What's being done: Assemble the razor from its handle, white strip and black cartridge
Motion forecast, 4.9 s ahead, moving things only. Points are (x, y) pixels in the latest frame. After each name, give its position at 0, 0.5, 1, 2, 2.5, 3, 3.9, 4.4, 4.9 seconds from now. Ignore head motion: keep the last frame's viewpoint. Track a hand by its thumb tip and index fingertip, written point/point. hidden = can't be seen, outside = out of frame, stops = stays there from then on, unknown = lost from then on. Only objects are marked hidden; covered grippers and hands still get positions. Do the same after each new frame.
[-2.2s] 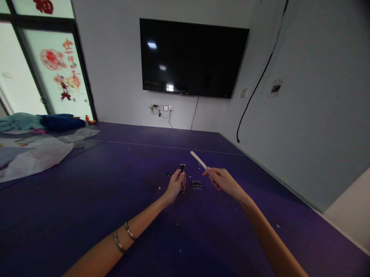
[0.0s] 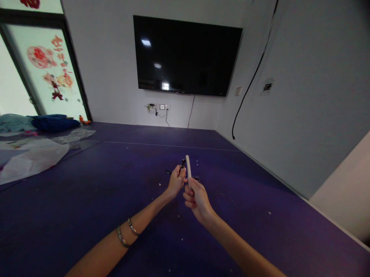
silver and black razor handle: (181, 172) (181, 173) (180, 174) (181, 185) (181, 185) (180, 184) (181, 184) stops
long white strip: (189, 172) (188, 179) (199, 160) (192, 171) (194, 169) (193, 170) (196, 169) stops
left hand: (186, 169)/(184, 173) (185, 169)/(183, 173) (184, 168)/(183, 173) (184, 179)/(184, 181) (185, 178)/(184, 181) (185, 177)/(183, 180) (185, 177)/(184, 180) (186, 177)/(185, 181) (188, 178)/(186, 182)
right hand: (189, 179)/(187, 185) (189, 184)/(187, 188) (199, 161)/(196, 163) (193, 171)/(194, 175) (196, 170)/(196, 173) stops

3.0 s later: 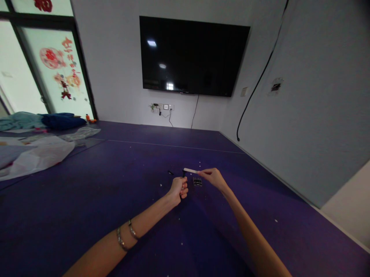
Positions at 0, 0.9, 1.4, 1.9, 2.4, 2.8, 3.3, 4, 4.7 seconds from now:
silver and black razor handle: (182, 185) (183, 185) (184, 186) (185, 187) (185, 188) (185, 178) (181, 168) stops
long white strip: (196, 172) (199, 171) (197, 170) (200, 171) (200, 174) (206, 163) (204, 167) (192, 195) (192, 195)
left hand: (187, 178)/(186, 181) (187, 178)/(186, 181) (188, 179)/(187, 182) (191, 180)/(188, 183) (191, 179)/(188, 184) (193, 173)/(189, 178) (189, 166)/(186, 169) stops
right hand: (199, 172)/(199, 174) (201, 172)/(201, 174) (199, 171)/(200, 172) (201, 171)/(201, 173) (202, 174)/(202, 177) (207, 168)/(205, 167) (204, 169)/(202, 174) (192, 188)/(195, 190) (201, 178)/(199, 178)

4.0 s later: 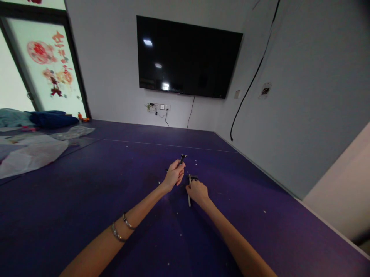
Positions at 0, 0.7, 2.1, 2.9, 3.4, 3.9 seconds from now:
silver and black razor handle: (180, 165) (179, 167) (179, 170) (185, 174) (188, 177) (188, 177)
black razor cartridge: (194, 177) (194, 177) (193, 167) (192, 162) stops
left hand: (187, 163)/(184, 167) (186, 165)/(183, 168) (185, 168)/(183, 172) (189, 173)/(188, 172) (194, 177)/(188, 176) (194, 178)/(188, 177)
right hand: (189, 186)/(191, 187) (197, 176)/(195, 176) (197, 170)/(191, 167) (195, 164)/(194, 163) (194, 166)/(191, 164) (193, 167)/(191, 165)

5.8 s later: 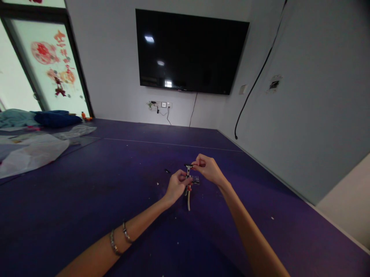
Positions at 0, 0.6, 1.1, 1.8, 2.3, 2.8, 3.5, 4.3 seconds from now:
silver and black razor handle: (187, 180) (184, 176) (182, 169) (186, 181) (184, 187) stops
black razor cartridge: (168, 171) (168, 171) (168, 171) (168, 171) (168, 171) (168, 171) (168, 170) (193, 170)
black razor cartridge: (188, 165) (188, 161) (184, 153) (186, 168) (187, 176) (186, 177) (185, 176) hidden
left hand: (194, 178)/(188, 177) (189, 173)/(188, 172) (184, 163)/(187, 162) (172, 158)/(172, 161) (171, 158)/(173, 160) (171, 164)/(172, 163) (170, 172)/(168, 169) (194, 176)/(196, 165)
right hand: (194, 167)/(199, 166) (197, 164)/(197, 161) (188, 174)/(188, 180) (188, 180)/(191, 187) (183, 187)/(186, 187) (188, 182)/(190, 186) (205, 179)/(207, 185) (197, 171)/(195, 170)

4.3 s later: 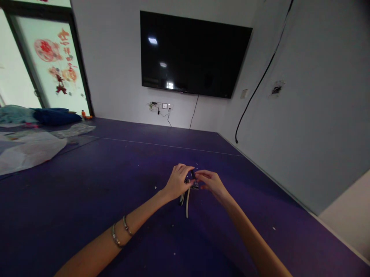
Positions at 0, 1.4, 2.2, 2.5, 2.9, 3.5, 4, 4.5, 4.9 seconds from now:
black razor cartridge: (193, 175) (195, 176) (196, 181) stops
left hand: (194, 181)/(195, 169) (191, 178)/(194, 176) (193, 189)/(196, 175) (193, 189)/(196, 178) (193, 189)/(195, 179) (194, 189)/(196, 180) stops
right hand: (197, 176)/(195, 174) (198, 176)/(198, 176) (199, 180)/(198, 180) (199, 182)/(197, 182) (198, 182)/(196, 182) stops

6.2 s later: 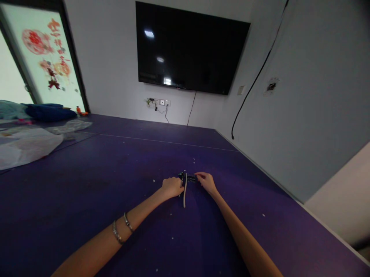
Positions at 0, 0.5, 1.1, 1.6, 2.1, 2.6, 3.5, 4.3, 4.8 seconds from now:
silver and black razor handle: (181, 186) (180, 185) (183, 180) (197, 185) (231, 194) stops
long white strip: (185, 190) (185, 190) (184, 191) (187, 191) (186, 190) (186, 190) (209, 184) (248, 190) (245, 198)
black razor cartridge: (182, 175) (181, 175) (182, 166) (196, 170) (225, 181) (226, 182) stops
left hand: (184, 188)/(179, 188) (181, 187)/(179, 189) (183, 184)/(180, 186) (193, 190)/(187, 191) (187, 193)/(181, 193) (186, 193)/(183, 194) (205, 193)/(202, 190) (196, 188)/(191, 189) (192, 190)/(189, 190)
right hand: (198, 176)/(194, 175) (199, 175)/(195, 175) (182, 176)/(184, 176) (196, 179)/(197, 178) (231, 190)/(231, 194) (233, 192)/(233, 196) (204, 177)/(204, 176) (243, 183)/(242, 184) (241, 192)/(240, 193)

